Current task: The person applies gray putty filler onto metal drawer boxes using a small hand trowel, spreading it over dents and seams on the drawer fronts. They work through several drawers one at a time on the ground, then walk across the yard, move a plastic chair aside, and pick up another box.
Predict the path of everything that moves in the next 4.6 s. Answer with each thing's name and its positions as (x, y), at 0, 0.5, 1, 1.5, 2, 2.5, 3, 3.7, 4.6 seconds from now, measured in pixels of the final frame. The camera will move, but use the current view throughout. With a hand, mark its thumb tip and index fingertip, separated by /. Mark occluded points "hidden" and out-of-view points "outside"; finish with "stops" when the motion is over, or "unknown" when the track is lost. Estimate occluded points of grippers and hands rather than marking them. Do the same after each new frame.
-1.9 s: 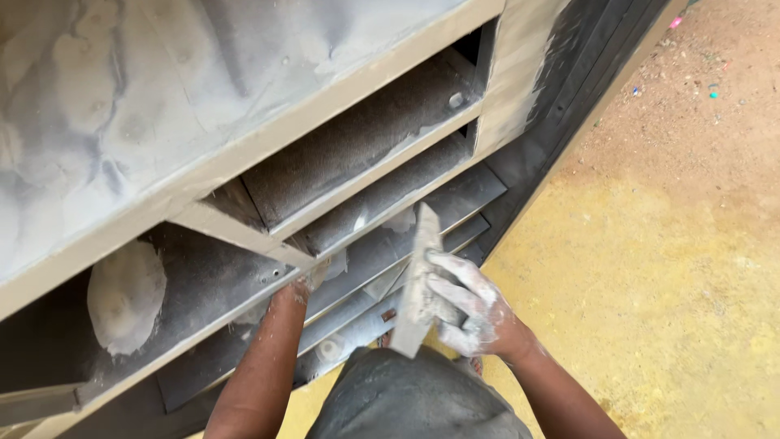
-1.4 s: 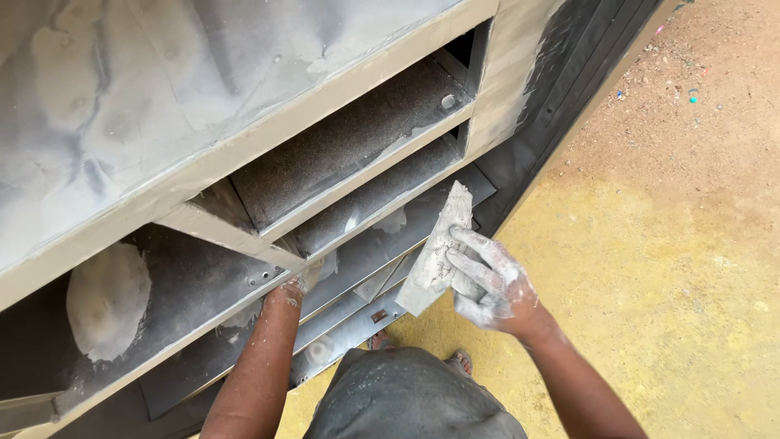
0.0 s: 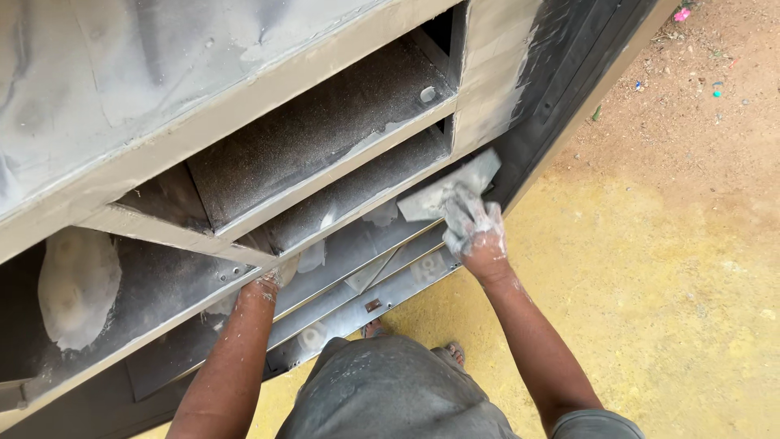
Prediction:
T-shaped metal putty trowel: (451, 190) (352, 275) (502, 172) (450, 304) (349, 415) outside outside outside outside
left hand: (240, 230)/(271, 213) (246, 224)/(275, 212) (260, 219)/(288, 211) (352, 292)/(390, 271) (295, 349)/(342, 292) outside outside outside outside
right hand: (448, 230)/(442, 205) (385, 304)/(374, 272) (484, 192)/(496, 164) (459, 331)/(443, 297) (379, 424)/(343, 408) outside outside outside outside

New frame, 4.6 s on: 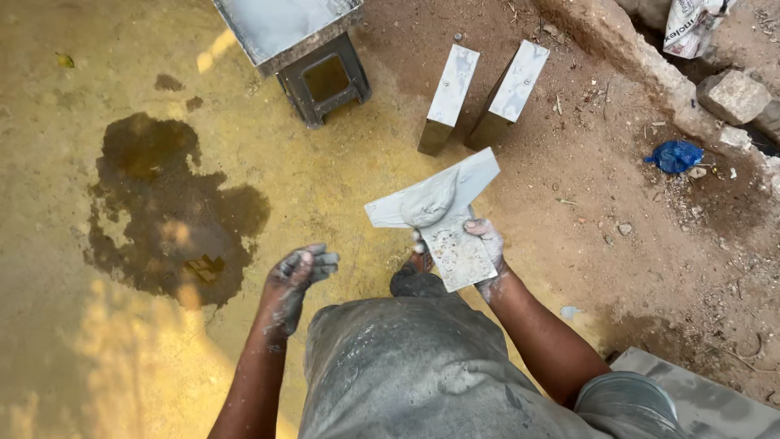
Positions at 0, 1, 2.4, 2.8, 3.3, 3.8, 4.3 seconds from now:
T-shaped metal putty trowel: (440, 210) (403, 190) (402, 250) (403, 213) (423, 202) (427, 233) (411, 215)
metal drawer box with pale front: (447, 100) (446, 97) (377, 191) stops
left hand: (309, 255)/(323, 245) (426, 195)/(419, 195) (420, 254)/(415, 253) (422, 223)/(419, 222) (368, 234)/(390, 202) (325, 246)/(340, 209) (310, 247)/(329, 210)
right hand: (470, 227)/(433, 204) (473, 109)/(435, 99) (392, 211)/(359, 196) (415, 192)/(407, 195) (434, 196)/(420, 191) (446, 235)/(427, 226) (416, 227)/(400, 222)

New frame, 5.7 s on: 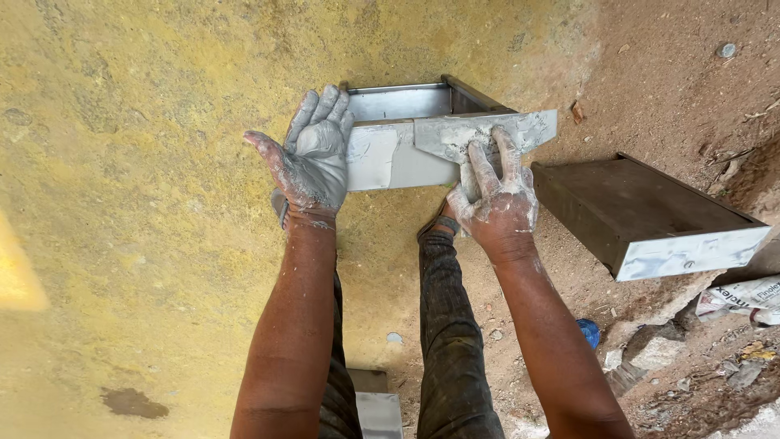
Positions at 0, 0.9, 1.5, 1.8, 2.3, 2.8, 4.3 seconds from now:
T-shaped metal putty trowel: (483, 139) (450, 239) (344, 374) (384, 193) (389, 154) (387, 182) (407, 164)
left hand: (243, 141)/(314, 92) (266, 183)/(374, 155) (293, 209)/(309, 156) (354, 199)/(340, 157) (366, 195)/(348, 160) (351, 181)/(346, 109) (360, 189)/(341, 112)
right hand: (458, 190)/(472, 146) (440, 294)/(446, 236) (390, 391)/(346, 343) (375, 246)/(372, 205) (365, 208)/(372, 163) (362, 229)/(367, 194) (380, 216)/(391, 180)

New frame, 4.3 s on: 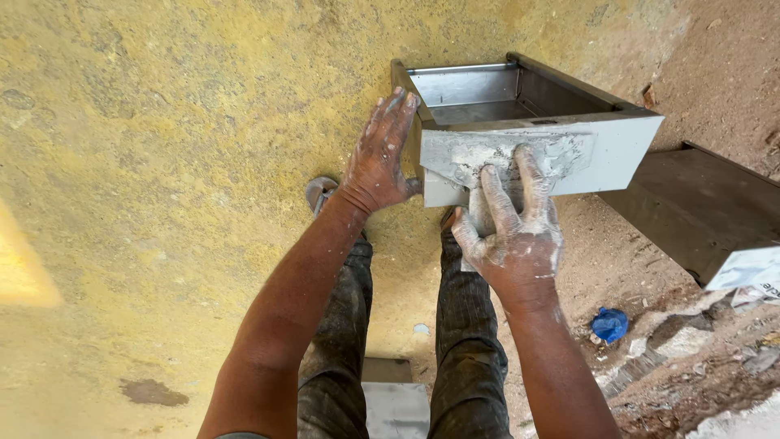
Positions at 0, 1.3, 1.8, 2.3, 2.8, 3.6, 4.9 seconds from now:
T-shaped metal putty trowel: (503, 161) (468, 159) (667, 151) (555, 305) (502, 333) (379, 192) (523, 210)
metal drawer box with pale front: (526, 132) (527, 123) (515, 127) stops
left hand: (420, 183)/(412, 95) (430, 170)/(429, 90) (431, 163)/(425, 87) (420, 304)/(472, 258) (314, 279)/(392, 188) (311, 209)/(350, 166) (417, 144)/(350, 99)
right hand: (462, 221)/(485, 181) (510, 221)/(465, 183) (691, 205)/(657, 174) (581, 343)/(578, 315) (535, 358)/(516, 323) (386, 238)/(394, 209) (497, 258)/(512, 214)

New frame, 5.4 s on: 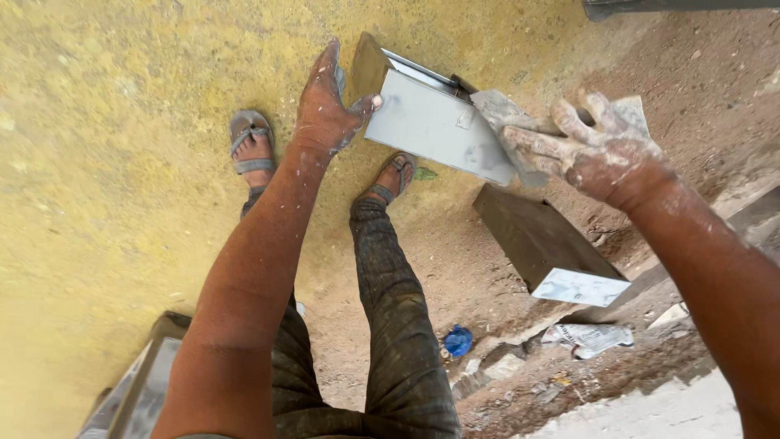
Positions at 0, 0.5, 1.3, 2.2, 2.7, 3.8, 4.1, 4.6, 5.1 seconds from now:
T-shaped metal putty trowel: (524, 138) (558, 87) (483, 160) (463, 169) (494, 177) (484, 146) (382, 143) (452, 199) (454, 193)
left hand: (383, 101)/(332, 36) (384, 104)/(331, 37) (381, 103)/(334, 35) (382, 106)/(334, 39) (379, 111)/(332, 45) (374, 116)/(334, 54) (296, 68)/(295, 55) (380, 116)/(335, 56) (373, 111)/(323, 46)
right hand: (558, 158)/(512, 140) (581, 125)/(534, 106) (477, 214)/(478, 173) (471, 218)/(453, 180) (476, 226)/(488, 185) (464, 158)/(492, 161) (352, 201)/(354, 177) (455, 260)/(460, 207) (434, 236)/(446, 192)

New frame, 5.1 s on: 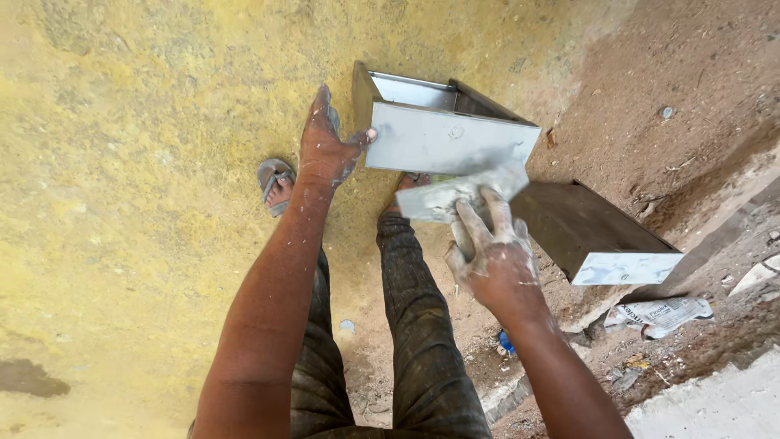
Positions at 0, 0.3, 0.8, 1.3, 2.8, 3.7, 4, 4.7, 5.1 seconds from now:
T-shaped metal putty trowel: (464, 198) (466, 157) (476, 159) (531, 172) (493, 255) (358, 197) (368, 90) (378, 82) (381, 80)
left hand: (376, 134)/(320, 86) (375, 132)/(319, 84) (374, 131)/(317, 85) (368, 128)/(306, 80) (375, 198)/(357, 129) (354, 248)/(346, 225) (370, 150)/(367, 139) (381, 141)/(376, 135) (384, 141)/(379, 137)
right hand: (452, 242)/(456, 198) (432, 199)/(454, 159) (479, 218)/(460, 177) (538, 207)/(528, 179) (479, 303)/(480, 254) (402, 249)/(400, 192) (443, 186)/(450, 131) (469, 162)/(451, 118) (461, 162)/(454, 112)

